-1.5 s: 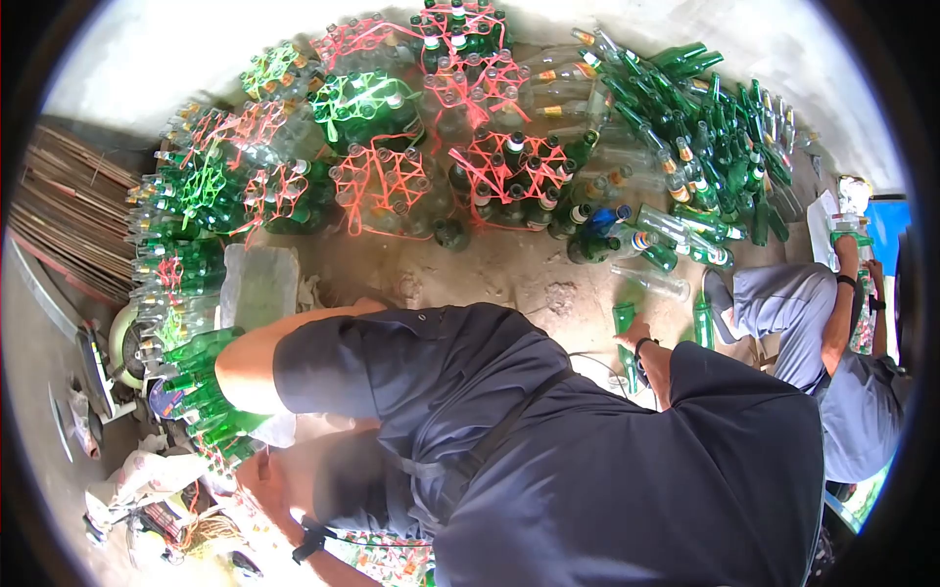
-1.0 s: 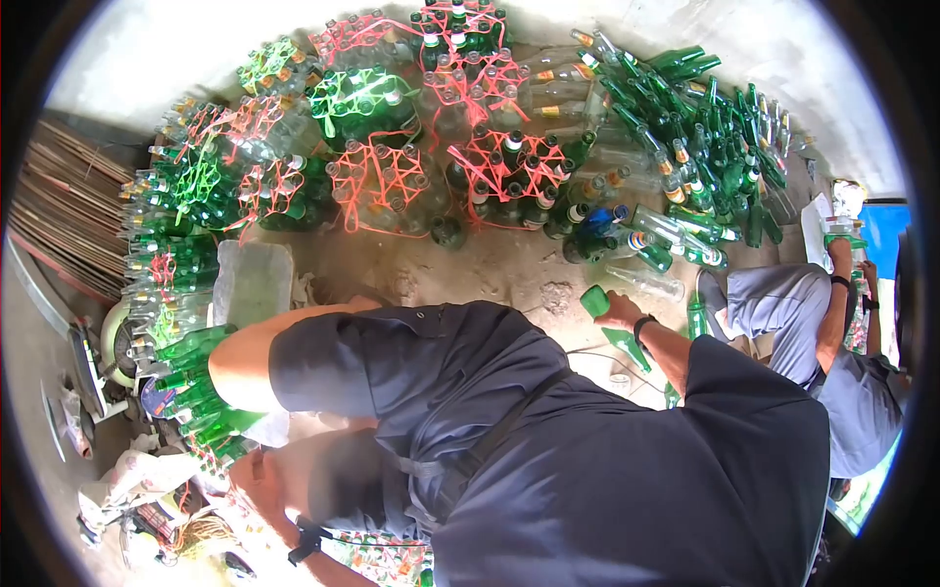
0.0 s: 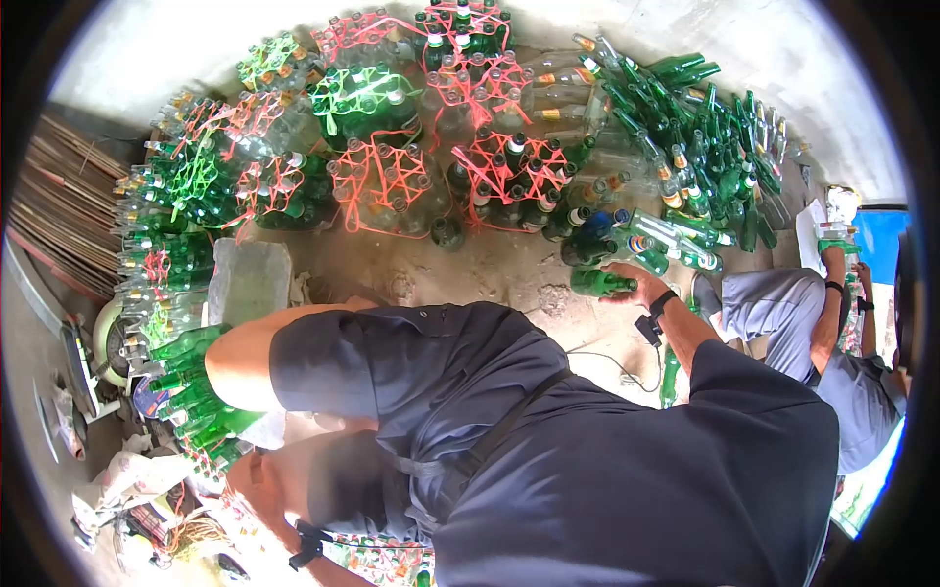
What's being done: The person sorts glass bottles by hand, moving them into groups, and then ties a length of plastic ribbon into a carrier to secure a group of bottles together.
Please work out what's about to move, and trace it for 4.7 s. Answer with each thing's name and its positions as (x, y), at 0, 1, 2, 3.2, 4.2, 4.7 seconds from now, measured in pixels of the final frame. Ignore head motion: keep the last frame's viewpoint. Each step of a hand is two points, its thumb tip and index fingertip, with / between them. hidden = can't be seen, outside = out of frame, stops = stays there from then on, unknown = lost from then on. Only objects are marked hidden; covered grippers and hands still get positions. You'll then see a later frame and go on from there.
right hand: (606, 267)/(606, 273) (615, 264)/(611, 271) (566, 382)/(562, 373) (595, 374)/(608, 369) (583, 391)/(589, 376) (603, 356)/(617, 337)

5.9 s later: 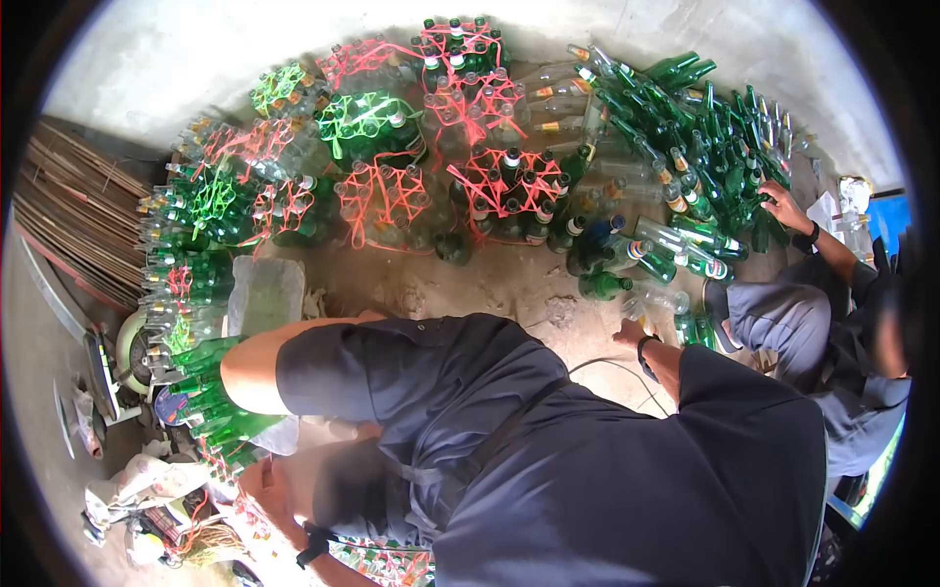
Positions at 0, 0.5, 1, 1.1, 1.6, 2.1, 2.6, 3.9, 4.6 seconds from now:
right hand: (612, 335)/(620, 332) (618, 345)/(622, 339) (639, 332)/(651, 321) (638, 333)/(653, 321) (629, 330)/(646, 307) (616, 317)/(629, 311) (621, 286)/(622, 294) (649, 285)/(646, 293) (601, 350)/(610, 356)

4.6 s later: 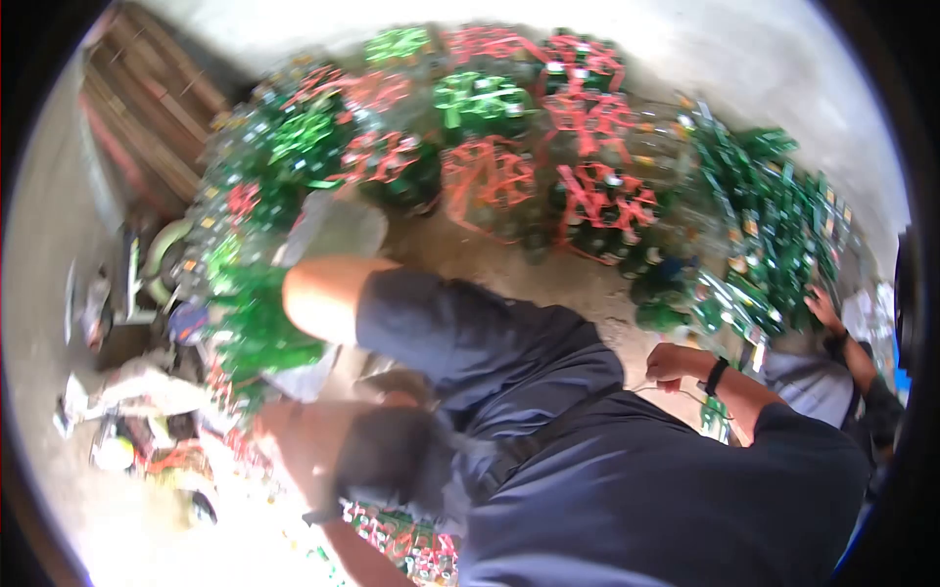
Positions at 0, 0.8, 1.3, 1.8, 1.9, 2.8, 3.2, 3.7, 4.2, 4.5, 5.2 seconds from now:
red plastic ribbon: hidden hidden (397, 483) (397, 483) (397, 483) (415, 466) (360, 516) (252, 551) (265, 552) (275, 558) (250, 524)
left hand: (312, 410)/(304, 406) (292, 461)/(293, 455) (383, 519)/(382, 513) (461, 496)/(453, 496) (459, 489)/(449, 489) (455, 458)/(444, 455) (401, 504)/(397, 497) (311, 544)/(299, 529) (313, 511)/(294, 514) (332, 516)/(318, 517) (331, 533)/(328, 532)
right hand: (652, 375)/(658, 382) (437, 268)/(439, 263) (309, 322)/(299, 318) (309, 333)/(301, 331) (310, 331)/(302, 330) (316, 332)/(304, 333) (313, 339)/(304, 335) (315, 491)/(279, 479) (317, 509)/(330, 509) (311, 518)/(328, 517) (223, 377)/(240, 401)

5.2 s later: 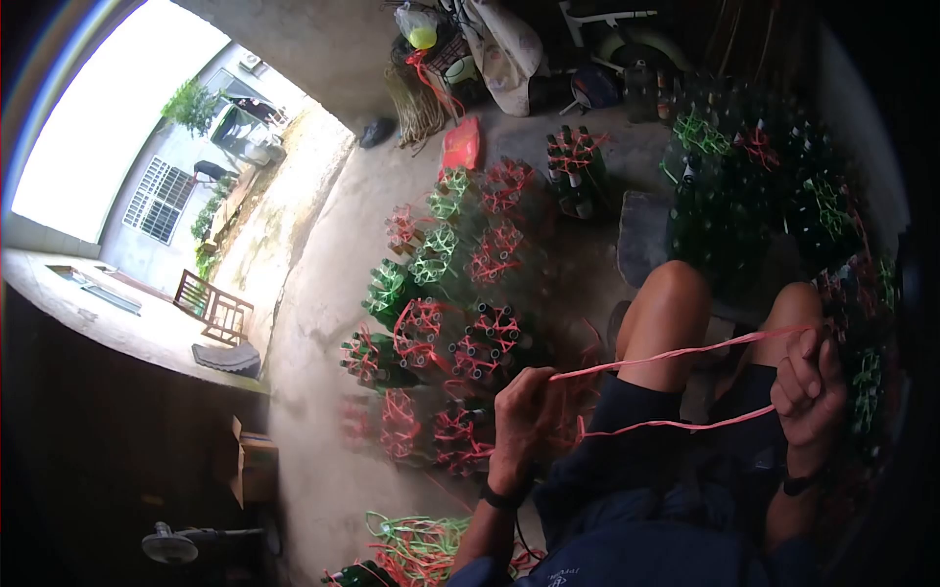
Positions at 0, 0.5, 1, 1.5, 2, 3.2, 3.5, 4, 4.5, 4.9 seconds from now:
red plastic ribbon: (668, 354) (695, 358) (696, 375) (697, 368) (686, 345) (686, 356) (677, 395) (670, 410) (659, 414) (693, 416)
left hand: (559, 383)/(554, 375) (541, 377)/(538, 370) (537, 378)/(533, 374) (500, 360)/(511, 355) (496, 328)/(503, 321) (474, 313)/(476, 309) (520, 336)/(517, 338) (629, 424)/(626, 417) (618, 419)/(618, 412) (637, 431)/(643, 424)
right hand: (832, 337)/(810, 352) (889, 333)/(881, 314) unknown

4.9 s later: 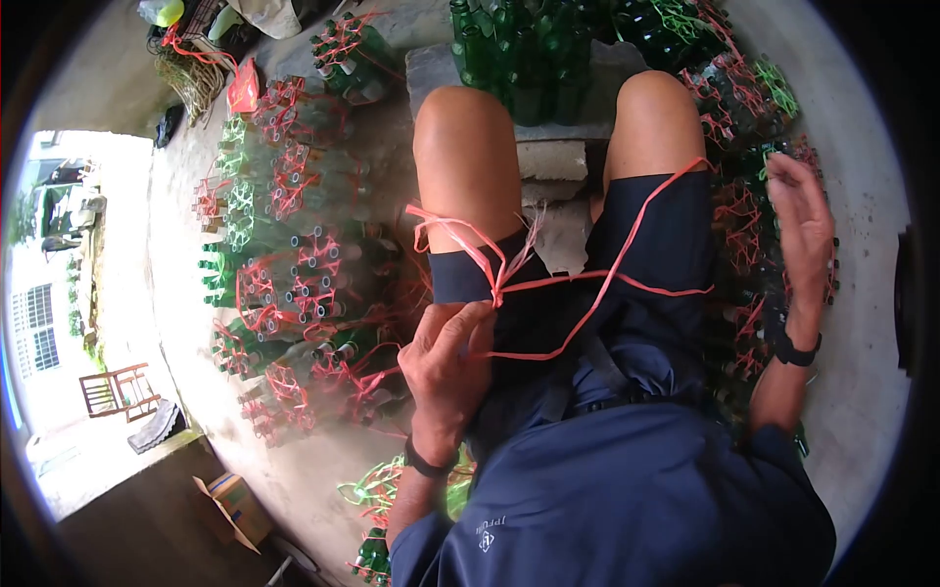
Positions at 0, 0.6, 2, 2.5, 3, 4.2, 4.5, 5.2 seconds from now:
red plastic ribbon: (521, 286) (536, 285) (619, 267) (647, 261) (635, 276) (593, 254) (587, 268) (595, 256)
left hand: (485, 313)/(483, 304) (489, 336)/(480, 320) (468, 412)/(437, 340) (516, 298)/(516, 287) (593, 360)/(619, 336) (629, 353)/(664, 327) (622, 346)/(654, 322) (568, 308)/(571, 276)
right hand: (776, 185)/(773, 158) (623, 205)/(611, 218) (809, 110)/(789, 95) (808, 111)/(782, 97) (751, 107)/(725, 98) (634, 242)/(616, 223) (621, 281)/(599, 249) (621, 290)/(597, 237)

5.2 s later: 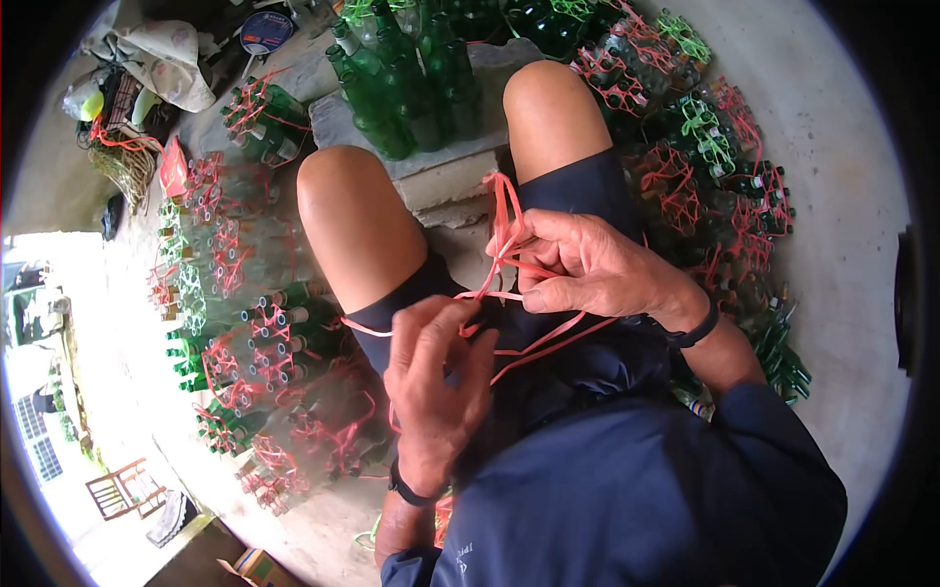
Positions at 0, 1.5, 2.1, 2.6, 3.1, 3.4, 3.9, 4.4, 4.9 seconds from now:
red plastic ribbon: (493, 276) (503, 294) (530, 298) (529, 283) (550, 298) (549, 287) (466, 254) (520, 253) (597, 240)
left hand: (482, 333)/(473, 303) (402, 296)/(408, 283) (372, 305)/(381, 294) (361, 293)/(371, 282) (366, 285)/(374, 275) (375, 275)/(383, 266) (380, 270)/(386, 263) (361, 262)/(369, 253) (317, 195)/(333, 185)
right hand: (527, 303)/(491, 256) (629, 309)/(617, 315) (894, 271)/(886, 244) unknown

